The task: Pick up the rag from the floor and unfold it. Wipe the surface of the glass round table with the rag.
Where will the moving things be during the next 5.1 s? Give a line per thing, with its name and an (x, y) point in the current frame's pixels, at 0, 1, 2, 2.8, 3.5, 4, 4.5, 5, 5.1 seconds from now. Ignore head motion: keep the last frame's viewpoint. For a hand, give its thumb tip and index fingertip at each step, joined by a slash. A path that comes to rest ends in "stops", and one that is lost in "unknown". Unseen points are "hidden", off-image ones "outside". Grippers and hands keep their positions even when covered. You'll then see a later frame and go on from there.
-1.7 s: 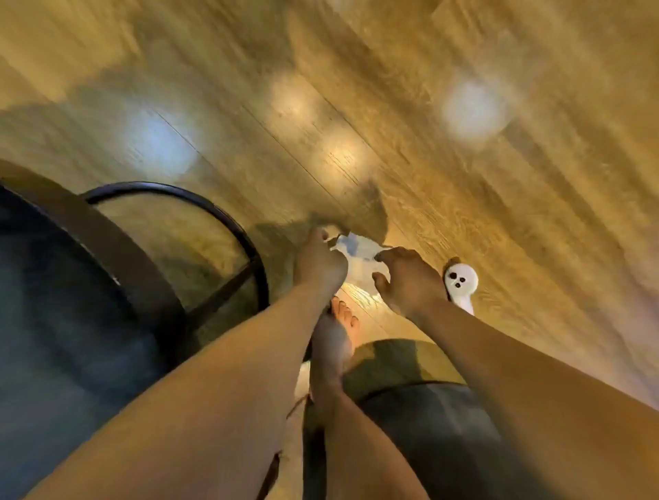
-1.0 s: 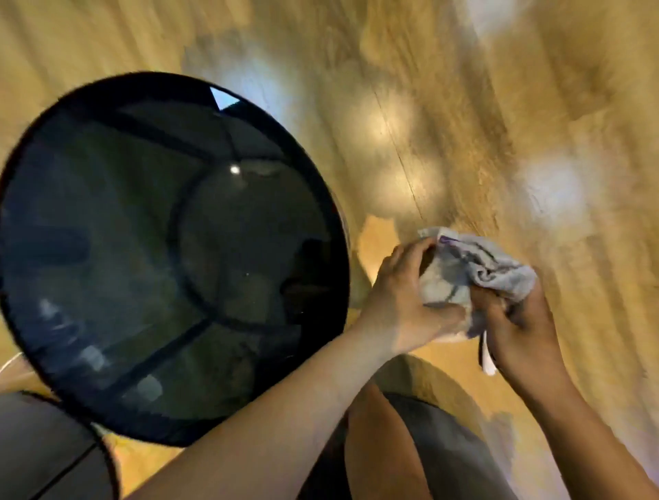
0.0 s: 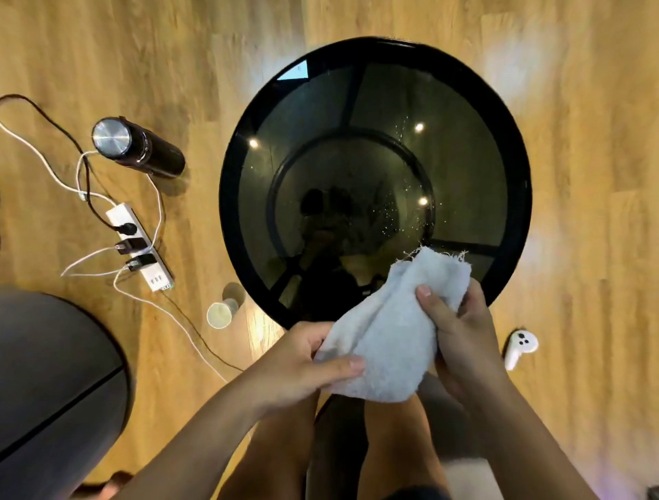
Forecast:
light grey rag: (396, 328) (459, 247) (464, 233) (506, 197) (467, 241) (317, 307) (497, 223) (355, 291) (441, 243)
left hand: (368, 348)/(376, 348) (332, 319)/(319, 251) (310, 297)/(294, 256) (315, 277)/(289, 241) (299, 273)/(275, 241) (294, 278)/(274, 243) (304, 276)/(279, 239) (294, 278)/(273, 242) (297, 276)/(276, 240)
right hand: (417, 289)/(439, 265) (448, 257)/(467, 236) (444, 266)/(455, 242) (495, 204)/(511, 176) (479, 249)/(483, 225) (317, 330)/(311, 307) (502, 231)/(506, 208) (375, 301)/(369, 282) (448, 251)/(446, 232)

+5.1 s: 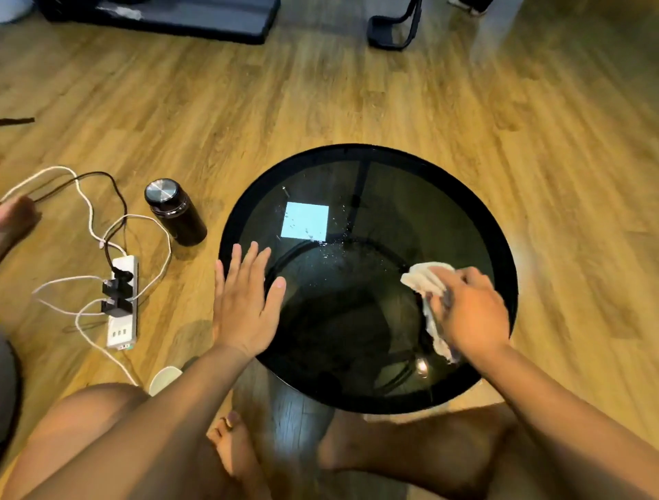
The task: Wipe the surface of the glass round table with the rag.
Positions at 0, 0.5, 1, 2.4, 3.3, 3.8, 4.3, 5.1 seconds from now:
light grey rag: (430, 289) (283, 309) (484, 273) (353, 356) (242, 195) (341, 364) (264, 168) (444, 308)
left hand: (280, 274)/(269, 248) (268, 275)/(262, 249) (267, 271)/(259, 247) (241, 263)/(231, 238) (245, 260)/(227, 237) (275, 272)/(258, 237) (275, 268)/(257, 238) (297, 284)/(278, 253)
right hand: (438, 297)/(434, 276) (284, 334)/(284, 302) (489, 272)/(484, 257) (362, 384)/(348, 347) (249, 207)/(249, 189) (344, 384)/(341, 355) (273, 174)/(278, 157) (450, 301)/(455, 281)

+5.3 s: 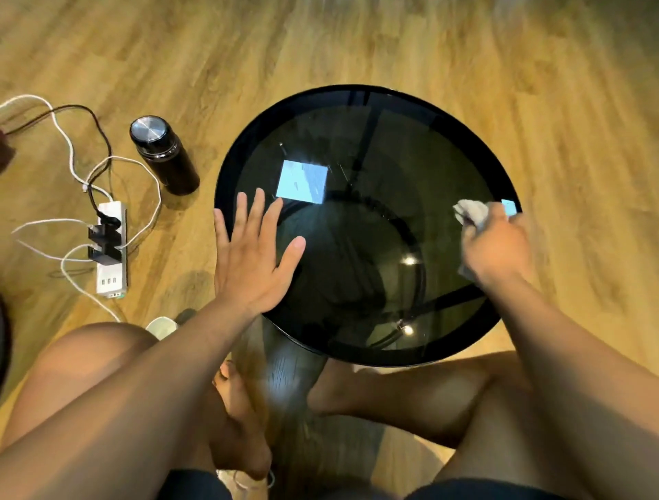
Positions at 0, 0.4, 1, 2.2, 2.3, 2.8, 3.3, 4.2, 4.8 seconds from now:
light grey rag: (473, 219) (321, 243) (288, 218) (459, 192) (472, 165) (262, 184) (371, 113) (339, 83) (477, 189)
left hand: (298, 233)/(276, 198) (291, 233)/(270, 197) (284, 234)/(264, 195) (262, 198)/(245, 171) (264, 197)/(243, 167) (260, 199)/(236, 164) stops
right hand: (458, 222)/(470, 209) (345, 244)/(347, 220) (293, 234)/(299, 217) (458, 179)/(472, 173) (468, 158)/(483, 157) (275, 182)/(278, 172) (366, 119)/(384, 113) (337, 91)/(347, 90) (478, 176)/(493, 166)

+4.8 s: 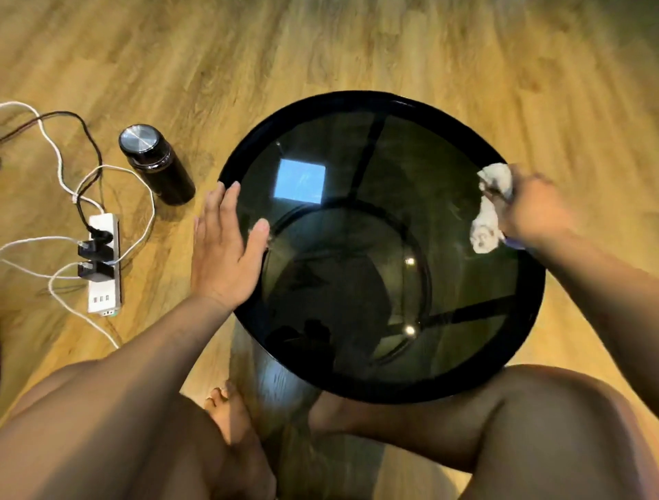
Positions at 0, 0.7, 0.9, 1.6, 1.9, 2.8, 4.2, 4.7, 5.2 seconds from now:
light grey rag: (491, 203) (315, 307) (340, 272) (265, 353) (503, 270) (404, 379) (281, 299) (258, 112) (300, 235)
left hand: (259, 220)/(234, 184) (260, 220)/(236, 187) (259, 219)/(235, 187) (258, 219)/(236, 186) (255, 218)/(237, 185) (400, 390)/(376, 356) (195, 199)/(217, 210) (187, 195)/(213, 192) (199, 195)/(210, 187)
right hand: (493, 190)/(509, 178) (296, 352)/(302, 302) (350, 286)/(347, 255) (277, 378)/(279, 339) (504, 281)/(500, 262) (421, 360)/(398, 347) (281, 333)/(280, 297) (255, 118)/(272, 110) (302, 233)/(306, 209)

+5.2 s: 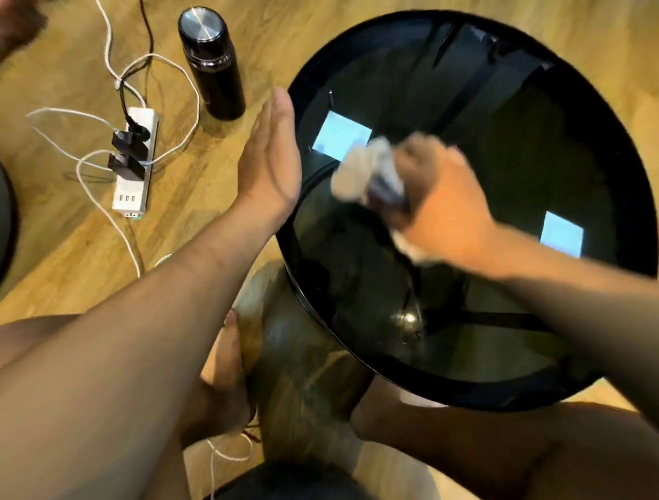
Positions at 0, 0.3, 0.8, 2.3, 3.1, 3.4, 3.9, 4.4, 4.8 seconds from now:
light grey rag: (373, 179) (393, 21) (373, 304) (327, 141) (629, 122) (613, 272) (461, 159) (366, 341) (507, 455)
left hand: (273, 90)/(282, 90) (282, 95)/(303, 97) (288, 95)/(304, 117) (283, 88)/(280, 85) (288, 92)/(302, 108) (280, 88)/(303, 107) (265, 79)/(279, 86) (288, 93)/(281, 89) (530, 438)/(504, 430)
right hand: (378, 177)/(389, 149) (395, 44)/(398, 40) (407, 321)/(401, 269) (329, 175)/(349, 135) (625, 133)/(651, 129) (607, 288)/(622, 289) (475, 158)/(471, 161) (380, 352)/(383, 338) (533, 409)/(506, 368)

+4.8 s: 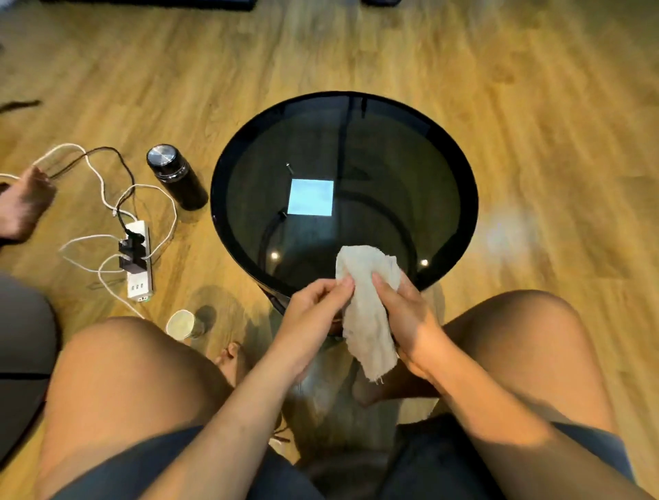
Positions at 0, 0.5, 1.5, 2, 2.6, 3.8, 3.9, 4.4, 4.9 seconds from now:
light grey rag: (367, 304) (348, 296) (241, 200) (160, 168) (201, 164) (305, 92) (299, 93) (282, 100) (260, 101)
left hand: (355, 280)/(360, 291) (318, 275)/(326, 289) (219, 201)/(243, 196) (143, 167)/(146, 154) (162, 208)/(166, 207) (236, 137)/(234, 139) (240, 141)/(234, 141) (242, 144)/(233, 154) (243, 145)/(230, 154)
right hand: (368, 273)/(362, 265) (345, 299)/(350, 268) (274, 138)/(265, 123) (164, 186)/(160, 180) (191, 226)/(207, 226) (293, 91)/(315, 99) (292, 88)/(310, 98) (284, 90)/(303, 103) (253, 99)/(273, 105)

